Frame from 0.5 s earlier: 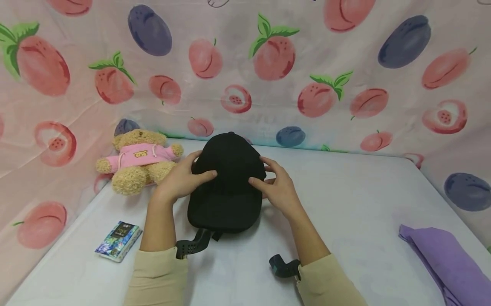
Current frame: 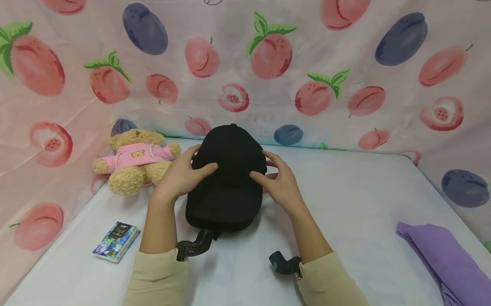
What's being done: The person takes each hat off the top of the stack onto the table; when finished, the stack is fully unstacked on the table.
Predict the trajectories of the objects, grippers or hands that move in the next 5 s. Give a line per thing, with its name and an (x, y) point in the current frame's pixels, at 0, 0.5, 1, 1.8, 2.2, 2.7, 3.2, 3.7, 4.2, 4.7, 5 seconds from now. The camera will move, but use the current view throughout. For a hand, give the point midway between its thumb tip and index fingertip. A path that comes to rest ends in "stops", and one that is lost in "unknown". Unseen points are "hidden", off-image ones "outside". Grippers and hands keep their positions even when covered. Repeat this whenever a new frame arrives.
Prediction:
plain black baseball cap: (229, 173) (239, 168) (247, 166) (266, 161) (271, 161) (285, 158) (299, 160) (316, 159) (324, 165) (330, 169) (334, 168)
left hand: (211, 154) (217, 150) (224, 149) (242, 144) (249, 142) (262, 139) (278, 139) (293, 141) (301, 148) (306, 154) (309, 153)
right hand: (257, 161) (265, 157) (273, 155) (291, 152) (298, 151) (310, 150) (325, 151) (340, 152) (348, 157) (354, 160) (356, 159)

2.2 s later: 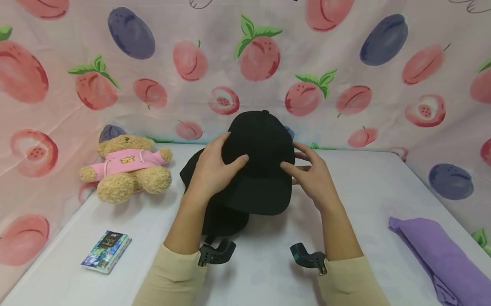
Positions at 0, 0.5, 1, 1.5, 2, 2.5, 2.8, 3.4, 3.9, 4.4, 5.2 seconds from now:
plain black baseball cap: (259, 162) (272, 158) (287, 159) (301, 159) (310, 164) (316, 168) (320, 166) (328, 165) (338, 167) (344, 170) (350, 175)
left hand: (239, 144) (253, 140) (269, 140) (284, 141) (291, 148) (297, 154) (300, 153) (308, 154) (315, 161) (322, 163) (330, 171)
right hand: (288, 152) (301, 150) (315, 151) (330, 151) (337, 155) (344, 158) (346, 157) (353, 156) (362, 157) (368, 159) (373, 165)

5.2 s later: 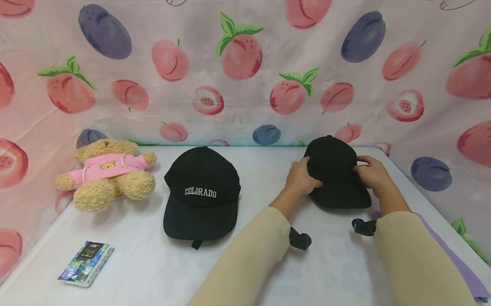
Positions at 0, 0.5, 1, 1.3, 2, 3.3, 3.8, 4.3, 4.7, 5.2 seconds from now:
plain black baseball cap: (336, 172) (339, 172) (341, 172) (341, 172) (339, 170) (347, 166) (351, 165) (355, 164) (358, 163) (364, 162)
left hand: (316, 169) (321, 171) (324, 171) (325, 171) (325, 173) (323, 191) (315, 187) (308, 189) (305, 187) (289, 191)

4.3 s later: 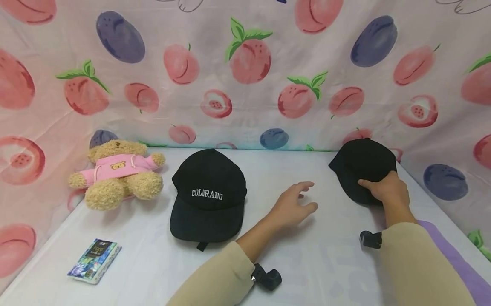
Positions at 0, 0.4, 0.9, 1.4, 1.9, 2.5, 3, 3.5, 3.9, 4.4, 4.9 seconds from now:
plain black baseball cap: (364, 170) (367, 168) (373, 168) (376, 167) stops
left hand: (316, 193) (312, 192) (296, 195) (270, 192) (248, 181) (203, 152) (187, 157) (183, 172) (187, 181) (189, 185) (190, 187)
right hand: (378, 179) (380, 178) (383, 179) (388, 179) (387, 178) (388, 176) (390, 175) (391, 174) (392, 174) (387, 176) (379, 170)

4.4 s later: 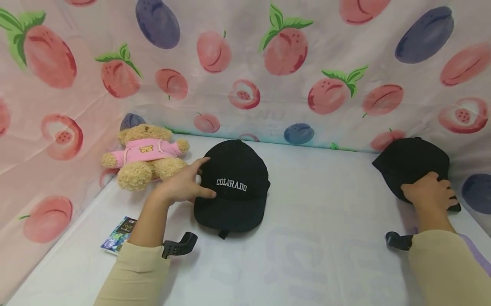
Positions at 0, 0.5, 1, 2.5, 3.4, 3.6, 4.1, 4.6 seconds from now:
right hand: (421, 182) (413, 176) (407, 167) (359, 157) (339, 152) (336, 152) (330, 152) (320, 156)

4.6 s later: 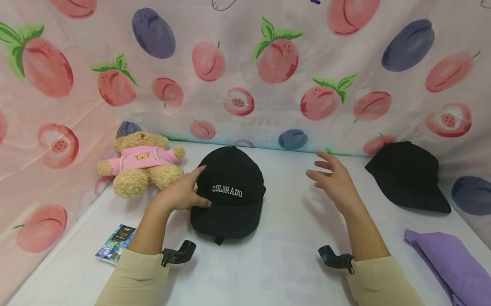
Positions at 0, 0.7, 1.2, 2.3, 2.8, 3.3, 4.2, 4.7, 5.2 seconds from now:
black COLORADO baseball cap: (227, 191) (227, 191) (227, 191) (227, 192) (229, 189) (230, 186) (235, 179) (240, 177) (246, 175)
left hand: (210, 184) (210, 184) (210, 184) (210, 185) (211, 183) (212, 178) (214, 171) (218, 169) (223, 169)
right hand: (313, 160) (294, 166) (280, 173) (258, 190) (259, 189) (260, 186) (265, 180) (270, 175) (277, 171)

